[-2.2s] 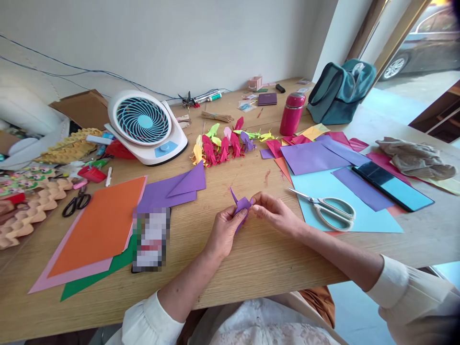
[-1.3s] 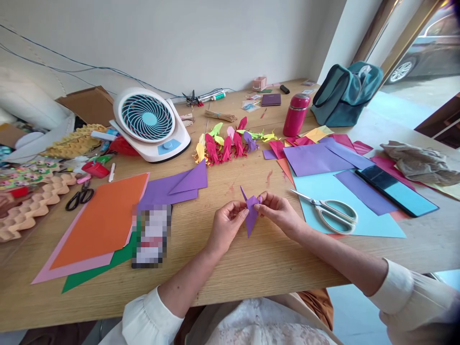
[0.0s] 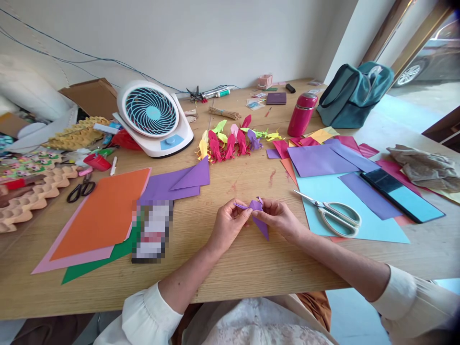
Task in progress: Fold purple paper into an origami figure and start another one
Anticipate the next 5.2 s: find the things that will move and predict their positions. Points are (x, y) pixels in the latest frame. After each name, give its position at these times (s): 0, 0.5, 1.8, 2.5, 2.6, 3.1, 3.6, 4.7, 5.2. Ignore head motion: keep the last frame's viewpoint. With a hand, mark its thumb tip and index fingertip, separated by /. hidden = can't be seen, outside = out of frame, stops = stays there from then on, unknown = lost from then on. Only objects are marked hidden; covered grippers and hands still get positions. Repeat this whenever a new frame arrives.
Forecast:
left hand: (254, 209)/(249, 214) (251, 211)/(251, 211) (246, 217)/(254, 218) (249, 220)/(253, 220) (249, 221)/(254, 221) (248, 219)/(253, 220) (248, 220)/(255, 220) (247, 219)/(250, 222) (251, 219)/(248, 217)

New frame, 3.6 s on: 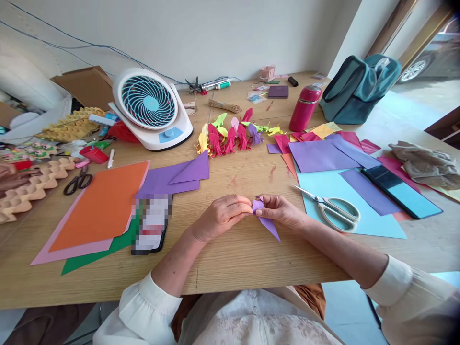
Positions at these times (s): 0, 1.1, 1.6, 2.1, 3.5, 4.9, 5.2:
left hand: (248, 214)/(255, 214) (246, 213)/(249, 216) (250, 213)/(248, 211) (250, 208)/(250, 208) (250, 207)/(248, 198) (250, 209)/(256, 212) (249, 208)/(254, 210)
right hand: (256, 214)/(258, 212) (253, 216)/(254, 208) (257, 215)/(255, 207) (255, 215)/(249, 202) (258, 215)/(253, 196) stops

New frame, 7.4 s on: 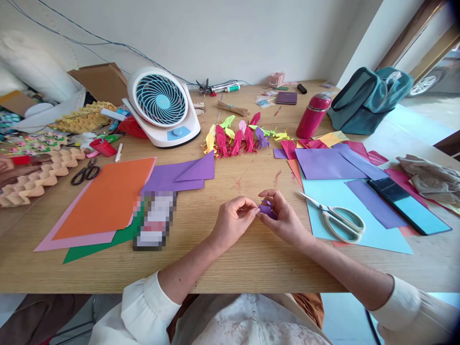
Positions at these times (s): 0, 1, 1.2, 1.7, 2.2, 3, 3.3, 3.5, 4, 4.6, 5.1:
purple origami figure: (266, 210) (263, 207) (259, 207) (259, 202) (253, 205) (255, 205) (255, 205) (253, 204) (253, 202) (259, 199) (261, 203)
left hand: (259, 210)/(257, 213) (254, 205)/(255, 203) (250, 202)/(249, 194) (262, 208)/(254, 212) (253, 206)/(248, 210) (257, 206)/(251, 210) (255, 206)/(250, 206) (250, 205)/(242, 201) (245, 204)/(244, 201) (248, 196)/(244, 190) (254, 201)/(255, 197)
right hand: (257, 212)/(261, 197) (255, 213)/(257, 194) (257, 209)/(256, 193) (259, 206)/(264, 191) (259, 205)/(263, 194) (258, 205)/(262, 193) (258, 205)/(263, 193) (261, 203)/(267, 192) (264, 202)/(263, 195) (261, 200)/(261, 190) (255, 206)/(256, 208)

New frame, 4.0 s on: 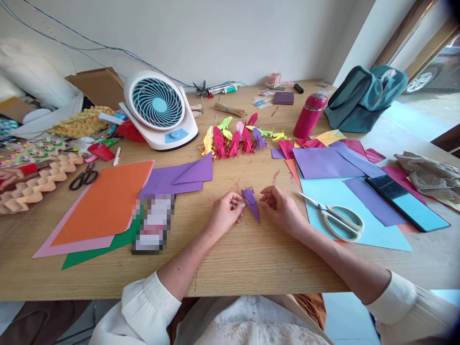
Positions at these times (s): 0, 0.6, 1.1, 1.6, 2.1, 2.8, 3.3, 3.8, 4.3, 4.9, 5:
purple origami figure: (252, 203) (257, 200) (259, 204) (261, 205) (263, 206) (264, 208) stops
left hand: (243, 205)/(242, 203) (246, 197)/(242, 191) (252, 202)/(253, 198) (250, 205)/(251, 207) (249, 210)/(256, 210) (248, 209)/(256, 210) (248, 209)/(255, 210) (248, 211)/(252, 212) (246, 212)/(247, 218) (249, 213)/(248, 217) (251, 211)/(251, 216)
right hand: (262, 203)/(262, 196) (259, 201)/(259, 191) (254, 208)/(255, 209) (255, 212)/(257, 215) (257, 213)/(261, 216) (258, 214)/(264, 219) (256, 213)/(262, 218) (255, 211)/(257, 213) (254, 214)/(260, 217) (256, 216)/(256, 213) (255, 213)/(257, 211)

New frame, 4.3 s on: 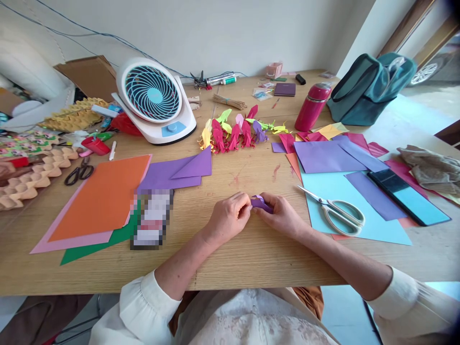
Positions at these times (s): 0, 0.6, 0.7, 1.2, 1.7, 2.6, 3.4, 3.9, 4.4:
purple origami figure: (259, 203) (261, 205) (262, 204) (269, 202) (268, 202) (263, 202) (260, 204) (260, 206) (257, 203)
left hand: (246, 207)/(247, 213) (249, 208)/(248, 212) (251, 205)/(251, 211) (251, 205)/(257, 204) (254, 210)/(258, 212) (254, 206)/(252, 199) (250, 206)/(252, 194) (244, 191)/(246, 185) (259, 203)/(250, 200)
right hand: (254, 209)/(260, 211) (256, 211)/(256, 208) (256, 208)/(257, 206) (259, 200)/(263, 206) (257, 204)/(262, 210) (255, 208)/(255, 206) (255, 210)/(252, 197) (256, 203)/(256, 190) (259, 200)/(259, 190)

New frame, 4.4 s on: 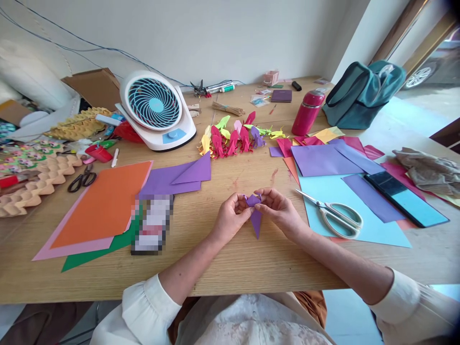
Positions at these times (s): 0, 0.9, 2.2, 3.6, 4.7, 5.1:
purple origami figure: (255, 207) (244, 213) (244, 209) (243, 207) (241, 210) (240, 206)
left hand: (257, 207)/(249, 204) (257, 210)/(256, 211) (258, 214)/(253, 216) (255, 210)/(249, 213) (257, 209)/(255, 209) (257, 208)/(250, 211)
right hand: (257, 204)/(257, 194) (262, 209)/(251, 208) (262, 211)/(253, 213) stops

